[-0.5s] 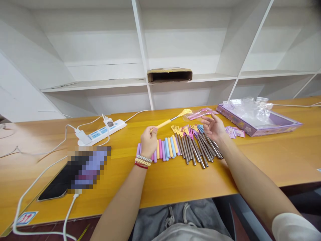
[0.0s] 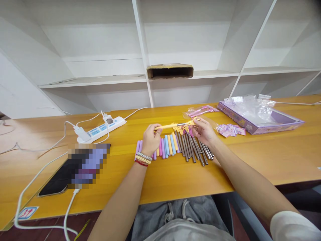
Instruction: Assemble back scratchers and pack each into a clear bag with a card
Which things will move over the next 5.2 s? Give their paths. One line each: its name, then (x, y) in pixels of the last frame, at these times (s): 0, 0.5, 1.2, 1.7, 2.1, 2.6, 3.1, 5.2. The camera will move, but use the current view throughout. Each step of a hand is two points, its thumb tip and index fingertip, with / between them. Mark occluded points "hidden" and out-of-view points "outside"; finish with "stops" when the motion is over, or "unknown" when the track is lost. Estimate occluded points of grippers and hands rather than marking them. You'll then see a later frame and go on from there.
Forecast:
telescopic metal back scratcher with yellow claw: (185, 124) (186, 123) (180, 126) (177, 119) (178, 120) (180, 126) (188, 126) (187, 126)
yellow handle grip: (165, 127) (164, 130) (156, 126) (131, 125) (112, 129) (97, 136) (100, 134) (90, 137)
left hand: (161, 129)/(161, 127) (166, 133)/(165, 129) (159, 125)/(158, 125) (129, 121)/(129, 124) (110, 127)/(111, 128) (95, 131)/(94, 132) (94, 132)/(99, 131) (79, 136)/(106, 136)
right hand: (194, 120)/(194, 122) (193, 120)/(191, 120) (188, 124)/(187, 131) (215, 108)/(216, 117) (232, 108)/(231, 116) unknown

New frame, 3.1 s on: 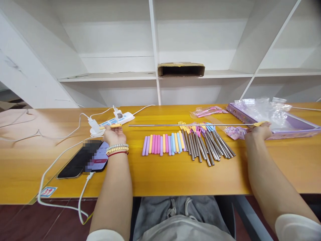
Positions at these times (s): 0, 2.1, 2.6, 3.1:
yellow handle grip: (111, 127) (104, 128) (106, 128) (102, 131)
left hand: (106, 125)/(110, 124) (94, 126)/(117, 129) (90, 130)/(114, 128) (89, 132)/(109, 133)

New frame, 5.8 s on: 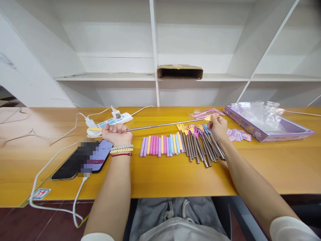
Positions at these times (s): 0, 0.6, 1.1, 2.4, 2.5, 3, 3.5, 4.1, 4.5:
telescopic metal back scratcher with yellow claw: (168, 125) (174, 130) (207, 132) (212, 139) (208, 131) (200, 124) (197, 126) (197, 125) (194, 123)
yellow handle grip: (99, 130) (135, 126) (160, 126) (176, 130) (175, 130) (177, 133) (181, 135) (182, 134) (185, 137)
left hand: (112, 124)/(115, 130) (141, 120)/(144, 130) (163, 122)/(166, 126) (179, 129)/(169, 127) (175, 127)/(167, 128) (178, 134)/(173, 131) (183, 135)/(181, 140) (184, 135)/(182, 139) (189, 141)/(188, 142)
right hand: (209, 115)/(208, 124) (187, 125)/(187, 129) (193, 127)/(186, 128) (189, 133)/(186, 127) (193, 128)/(191, 124) (206, 117)/(202, 121) (194, 125)/(192, 128) (195, 123)/(192, 127) (190, 126)/(189, 131)

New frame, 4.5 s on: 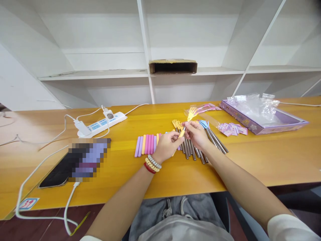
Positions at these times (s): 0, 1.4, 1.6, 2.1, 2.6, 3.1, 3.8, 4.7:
telescopic metal back scratcher with yellow claw: (189, 120) (222, 103) (219, 107) (215, 115) (217, 113) (203, 110) (200, 127) (213, 116)
yellow handle grip: (181, 135) (226, 120) hidden hidden hidden (208, 132) (178, 137) (152, 128)
left hand: (184, 139)/(184, 139) (155, 126)/(155, 125) (156, 132)/(156, 131) (161, 133)/(160, 133) (162, 134)/(160, 134) (164, 136)/(163, 136) (180, 143)/(179, 138) (154, 130)/(152, 136)
right hand: (186, 124)/(185, 128) (220, 114)/(223, 113) unknown

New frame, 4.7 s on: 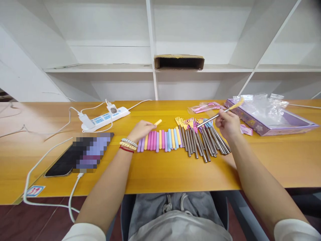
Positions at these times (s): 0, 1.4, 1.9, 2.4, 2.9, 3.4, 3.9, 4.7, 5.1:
telescopic metal back scratcher with yellow claw: (221, 114) (203, 138) stops
yellow handle grip: (156, 124) (171, 138) stops
clear plastic bag: (216, 119) (217, 119) (219, 112) (174, 117) (172, 141) (169, 142) (179, 135) (170, 161) (169, 163)
small pink card: hidden hidden hidden (200, 125) (197, 124) (190, 119) (198, 119) (178, 134) (180, 136)
left hand: (157, 126)/(155, 132) (166, 130)/(163, 129) (166, 130)/(163, 129) (145, 116)/(159, 114) (167, 128)/(172, 136) (174, 142)/(174, 140) (179, 143)/(178, 143) (179, 139)/(177, 141) (178, 140)/(173, 143)
right hand: (220, 111)/(223, 118) (221, 123)/(226, 123) (220, 120)/(229, 117) (199, 132)/(197, 118) (201, 132)/(194, 119) (201, 121)/(207, 107) (205, 115)/(203, 121) (181, 143)/(179, 132) (186, 135)/(183, 131)

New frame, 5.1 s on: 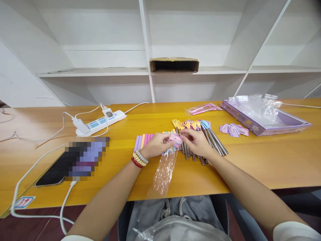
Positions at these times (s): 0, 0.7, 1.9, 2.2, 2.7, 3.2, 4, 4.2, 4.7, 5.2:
clear plastic bag: (166, 167) (169, 170) (165, 165) (166, 166) (170, 166) (171, 165) (195, 97) (218, 101) (263, 107) (253, 104)
small pink card: (176, 139) (175, 141) (241, 130) stops
left hand: (175, 143)/(169, 146) (174, 144)/(174, 147) (172, 142)/(175, 131) (175, 142)/(175, 128) (178, 143)/(178, 137) (176, 138)/(175, 141) (156, 121)/(154, 118) (160, 124)/(159, 123) (162, 128)/(163, 126) (167, 135)/(169, 132)
right hand: (183, 138)/(180, 134) (181, 142)/(178, 141) (252, 118)/(254, 114) (204, 120)/(203, 121) (180, 141)/(184, 145) (180, 142)/(180, 140) (212, 117)/(210, 119) unknown

